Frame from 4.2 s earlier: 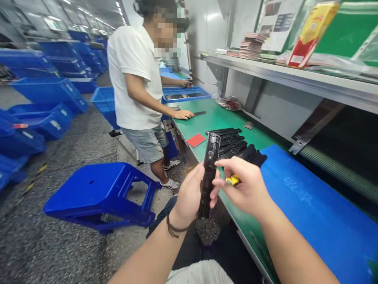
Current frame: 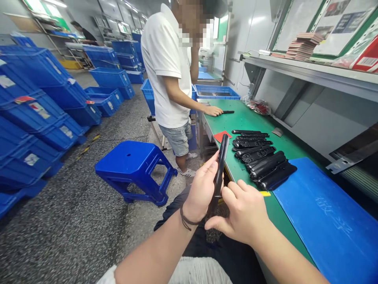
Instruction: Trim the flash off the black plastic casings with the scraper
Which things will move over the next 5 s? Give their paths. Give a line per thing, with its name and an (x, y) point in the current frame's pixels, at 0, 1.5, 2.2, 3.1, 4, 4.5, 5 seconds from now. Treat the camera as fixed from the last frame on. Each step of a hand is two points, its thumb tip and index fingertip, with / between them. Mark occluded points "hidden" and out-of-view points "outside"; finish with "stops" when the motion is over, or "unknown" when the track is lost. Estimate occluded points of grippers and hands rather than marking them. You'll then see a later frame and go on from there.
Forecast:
black plastic casing: (220, 170) hidden (212, 197) (221, 198) (220, 216) stops
yellow-handled scraper: (245, 193) (226, 199) (240, 195) (254, 197) (256, 187) (265, 189) (254, 191)
right hand: (202, 223)/(226, 205) (214, 200)/(216, 197) (236, 194)/(229, 203) (220, 208)/(235, 208) (232, 195)/(242, 191) (231, 191)/(243, 194) (231, 199)/(241, 196)

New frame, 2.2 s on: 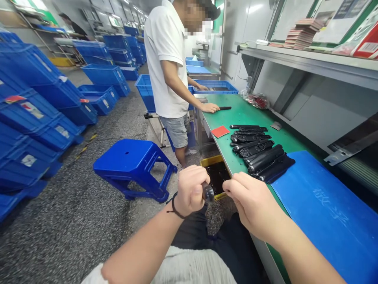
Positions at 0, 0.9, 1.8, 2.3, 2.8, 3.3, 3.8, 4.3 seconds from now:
black plastic casing: (208, 192) (218, 193) (217, 210) (220, 211) (218, 209) (219, 207) (217, 210) (214, 192)
yellow-handled scraper: (236, 189) (250, 190) (253, 181) (261, 183) (250, 184) (260, 183) (256, 184) (243, 189)
left hand: (202, 185)/(205, 192) (212, 185)/(213, 195) (220, 181)/(223, 201) (224, 177)/(224, 199) (223, 185)/(221, 208) (222, 182)/(222, 203) (221, 178)/(222, 197) (211, 157)/(215, 179)
right hand: (232, 188)/(226, 197) (216, 202)/(231, 202) (228, 189)/(238, 185) (227, 185)/(240, 189) (226, 193)/(237, 190) (225, 189)/(242, 196) (221, 188)/(236, 191) (207, 204)/(222, 193)

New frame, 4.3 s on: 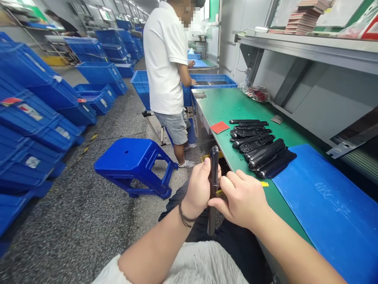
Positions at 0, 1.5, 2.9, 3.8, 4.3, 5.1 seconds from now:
black plastic casing: (213, 189) (192, 164) (208, 189) (218, 187) (219, 190) (233, 180)
yellow-handled scraper: (243, 185) (244, 194) (240, 187) (258, 189) (253, 171) (267, 175)
left hand: (210, 153)/(215, 176) (173, 144)/(182, 151) (208, 174)/(207, 187) (219, 172)/(212, 189) (224, 176)/(223, 192) (234, 176)/(225, 193)
right hand: (207, 201)/(222, 190) (213, 193)/(227, 204) (227, 192)/(226, 191) (213, 200)/(233, 200) (240, 171)/(239, 173) (229, 187)/(246, 187)

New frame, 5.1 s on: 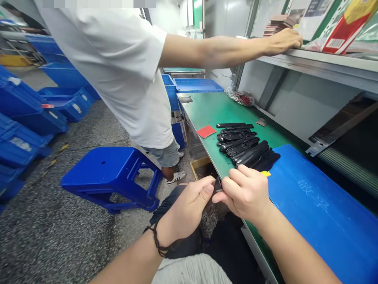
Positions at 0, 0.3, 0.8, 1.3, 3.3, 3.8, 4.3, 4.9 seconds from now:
black plastic casing: hidden hidden hidden hidden hidden hidden (203, 171) (161, 180)
yellow-handled scraper: (249, 179) (245, 180) (253, 178) (246, 178) hidden hidden (215, 190) (211, 175)
left hand: (217, 183)/(209, 202) (214, 180)/(210, 198) (217, 191)/(209, 203) (215, 179)/(210, 193) (238, 169)/(246, 163) unknown
right hand: (212, 196)/(230, 193) (216, 191)/(230, 195) (216, 199)/(234, 192) (232, 177)/(230, 177) unknown

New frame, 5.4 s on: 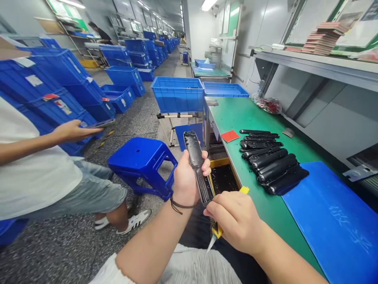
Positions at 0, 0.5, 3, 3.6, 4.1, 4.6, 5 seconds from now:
black plastic casing: (198, 168) (205, 178) (219, 187) (209, 174) (209, 171) (209, 169) (213, 196)
yellow-handled scraper: (223, 222) (235, 197) (252, 194) (244, 199) (246, 199) (225, 200) (235, 192)
left hand: (189, 150)/(200, 147) (201, 159)/(210, 166) (222, 164)/(225, 152) (209, 151)/(211, 142) unknown
right hand: (209, 211)/(208, 216) (224, 190)/(219, 192) (211, 204)/(228, 198) (195, 232)/(220, 210) (210, 205)/(228, 212) (217, 196)/(218, 196) (228, 196)/(227, 194)

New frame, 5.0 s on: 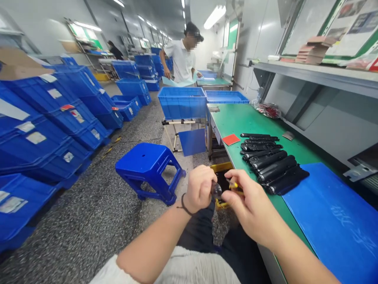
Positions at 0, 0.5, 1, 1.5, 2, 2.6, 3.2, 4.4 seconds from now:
black plastic casing: (216, 190) (215, 205) (217, 198) (216, 203) (224, 203) (220, 210) (216, 195) (197, 175)
yellow-handled scraper: (234, 186) (232, 200) (253, 196) (245, 188) (262, 188) (258, 192) (248, 196) (242, 198)
left hand: (213, 181)/(217, 191) (214, 193)/(211, 200) (213, 184)/(214, 196) (217, 184)/(219, 202) (225, 190)/(223, 209) (223, 177)/(220, 200) (213, 157)/(218, 183) (185, 144)/(192, 157)
right hand: (229, 189)/(227, 188) (205, 223)/(227, 212) (212, 212)/(231, 207) (234, 189)/(236, 190) (225, 197)/(243, 200) (222, 198)/(236, 199) (211, 205)/(227, 201) (207, 208)/(223, 212)

